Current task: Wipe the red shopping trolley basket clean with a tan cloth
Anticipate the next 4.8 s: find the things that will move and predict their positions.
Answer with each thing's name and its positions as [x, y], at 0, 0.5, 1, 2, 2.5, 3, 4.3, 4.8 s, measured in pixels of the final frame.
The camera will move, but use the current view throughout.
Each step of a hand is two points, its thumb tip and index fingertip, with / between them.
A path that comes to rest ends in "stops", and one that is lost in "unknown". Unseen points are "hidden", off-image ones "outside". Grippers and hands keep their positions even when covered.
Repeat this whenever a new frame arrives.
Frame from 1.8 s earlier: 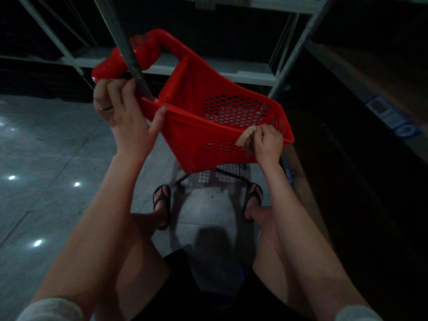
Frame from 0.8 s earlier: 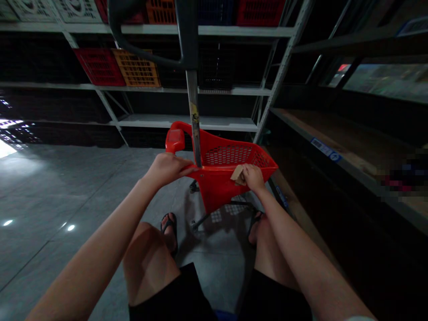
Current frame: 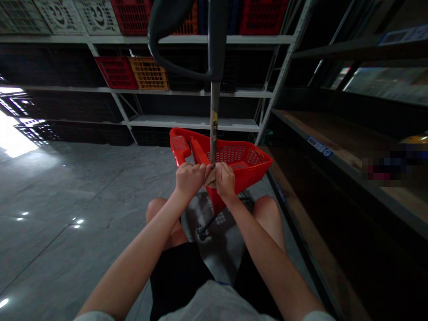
red shopping trolley: [227, 162] [219, 169] [217, 160] [213, 155] [211, 155] [211, 161] [219, 166] [219, 166]
tan cloth: [211, 178] [243, 174] [237, 166] [232, 153] [238, 130] hidden [264, 158] [232, 175]
left hand: [209, 166]/[201, 174] [201, 158]/[194, 172] [211, 155]/[209, 170] [214, 155]/[212, 167] [219, 157]/[217, 167] [250, 167]/[246, 173] [213, 151]/[208, 163] [214, 150]/[208, 162]
right hand: [218, 165]/[211, 170] [242, 165]/[239, 169] [234, 152]/[229, 162] [221, 153]/[226, 148] [229, 130]/[234, 127] unknown

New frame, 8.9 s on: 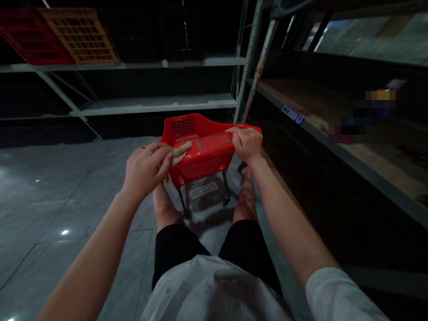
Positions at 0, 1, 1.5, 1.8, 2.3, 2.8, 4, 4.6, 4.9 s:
red shopping trolley: [201, 150] [202, 144] [195, 143] [199, 140] [195, 141] [197, 144] [200, 143] [206, 144] [208, 144]
tan cloth: [178, 154] [191, 145] [222, 147] [210, 146] [199, 143] [194, 177] [225, 137] [193, 142] [228, 146]
left hand: [173, 154]/[177, 154] [184, 141]/[186, 145] [217, 137]/[218, 149] [199, 147]/[204, 146] [198, 141]/[198, 141] [192, 173]/[192, 176] [217, 134]/[225, 129] [192, 138]/[196, 141] [224, 145]/[228, 146]
right hand: [234, 133]/[228, 132] [223, 128]/[216, 142] [231, 125]/[225, 145] [233, 125]/[224, 145] [205, 135]/[205, 140] [213, 138]/[212, 145] [222, 139]/[228, 148] [229, 141]/[233, 143] [236, 139]/[243, 144]

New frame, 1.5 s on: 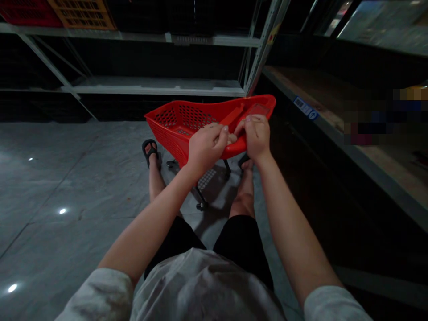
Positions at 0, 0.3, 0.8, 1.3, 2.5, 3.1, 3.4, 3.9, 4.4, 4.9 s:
red shopping trolley: [197, 132] [202, 129] [198, 129] [199, 133] [203, 132] [210, 134] [211, 134] [217, 143] [212, 141] [214, 140]
tan cloth: [229, 138] [214, 137] [203, 132] [193, 169] [231, 128] [194, 131] [234, 138] [188, 147] [232, 141] [233, 167]
left hand: [225, 127]/[223, 140] [202, 136]/[207, 136] [201, 129]/[202, 130] [191, 165]/[191, 168] [223, 124]/[233, 118] [193, 126]/[197, 130] [229, 136]/[233, 138] [191, 142]/[189, 143] [234, 151]/[239, 143] [231, 171]/[235, 170]
right hand: [243, 113]/[231, 136] [244, 114]/[230, 136] [210, 122]/[210, 129] [219, 128]/[216, 135] [229, 130]/[234, 140] [237, 132]/[240, 135] [244, 131]/[251, 137] [260, 128]/[266, 136] [255, 129]/[252, 139] [252, 125]/[249, 137]

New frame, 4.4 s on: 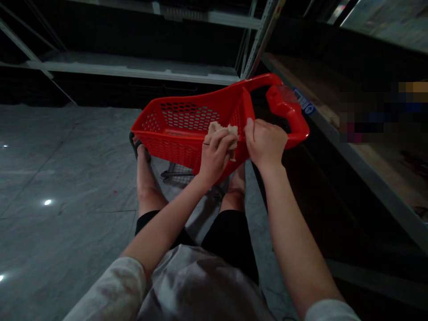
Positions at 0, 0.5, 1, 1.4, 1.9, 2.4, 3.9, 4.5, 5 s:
tan cloth: [223, 135] [223, 162] [217, 174] [249, 151] [239, 151] [231, 152] [208, 129] [164, 135] [223, 138]
left hand: [226, 145]/[231, 137] [222, 167]/[226, 166] [219, 172]/[222, 172] [244, 150]/[250, 145] [225, 175]/[227, 178] [237, 158]/[239, 158] [200, 131]/[200, 128] [162, 134]/[159, 138] [217, 140]/[211, 138]
right hand: [248, 121]/[246, 133] [246, 117]/[242, 131] [259, 115]/[255, 129] [263, 118]/[262, 131] [268, 116]/[263, 131] [263, 121]/[262, 130] [234, 128]/[234, 137] [235, 127]/[235, 134] [238, 129]/[239, 136]

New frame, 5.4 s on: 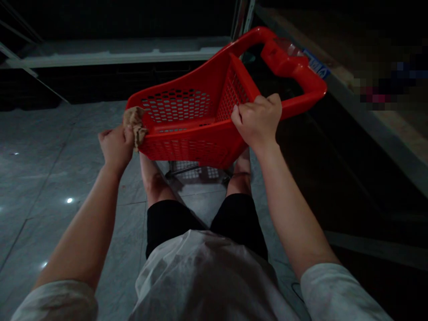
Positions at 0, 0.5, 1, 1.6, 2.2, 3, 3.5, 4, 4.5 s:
tan cloth: [136, 125] [234, 110] [135, 128] [228, 110] [216, 134] [211, 150] [223, 125] [212, 139] [202, 158]
left hand: [134, 124]/[137, 134] [229, 114]/[223, 118] [135, 131]/[139, 131] [222, 109]/[218, 116] [209, 136]/[215, 128] [206, 153]/[211, 150] [212, 127]/[215, 120] [206, 140]/[212, 137] [200, 158]/[203, 158]
right hand: [235, 106]/[234, 115] [237, 105]/[237, 116] [239, 102]/[235, 117] [281, 88]/[274, 108] [280, 92]/[273, 108] [241, 98]/[246, 104] [240, 99]/[245, 106] [213, 110]/[218, 117] [208, 109]/[216, 117]

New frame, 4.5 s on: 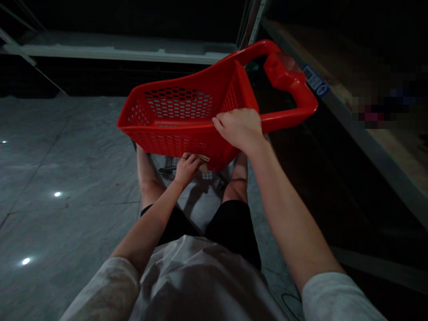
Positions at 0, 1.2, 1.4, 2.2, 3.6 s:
tan cloth: [201, 162] [201, 141] [196, 150] [184, 152] [234, 136]
left hand: [200, 162]/[203, 162] [196, 139]/[199, 140] [194, 152]/[197, 153] [178, 159]/[182, 156] [173, 126]/[178, 113]
right hand: [213, 116]/[219, 123] [196, 117]/[205, 126] [197, 118]/[206, 126] [199, 121]/[208, 129] [226, 136]/[229, 112]

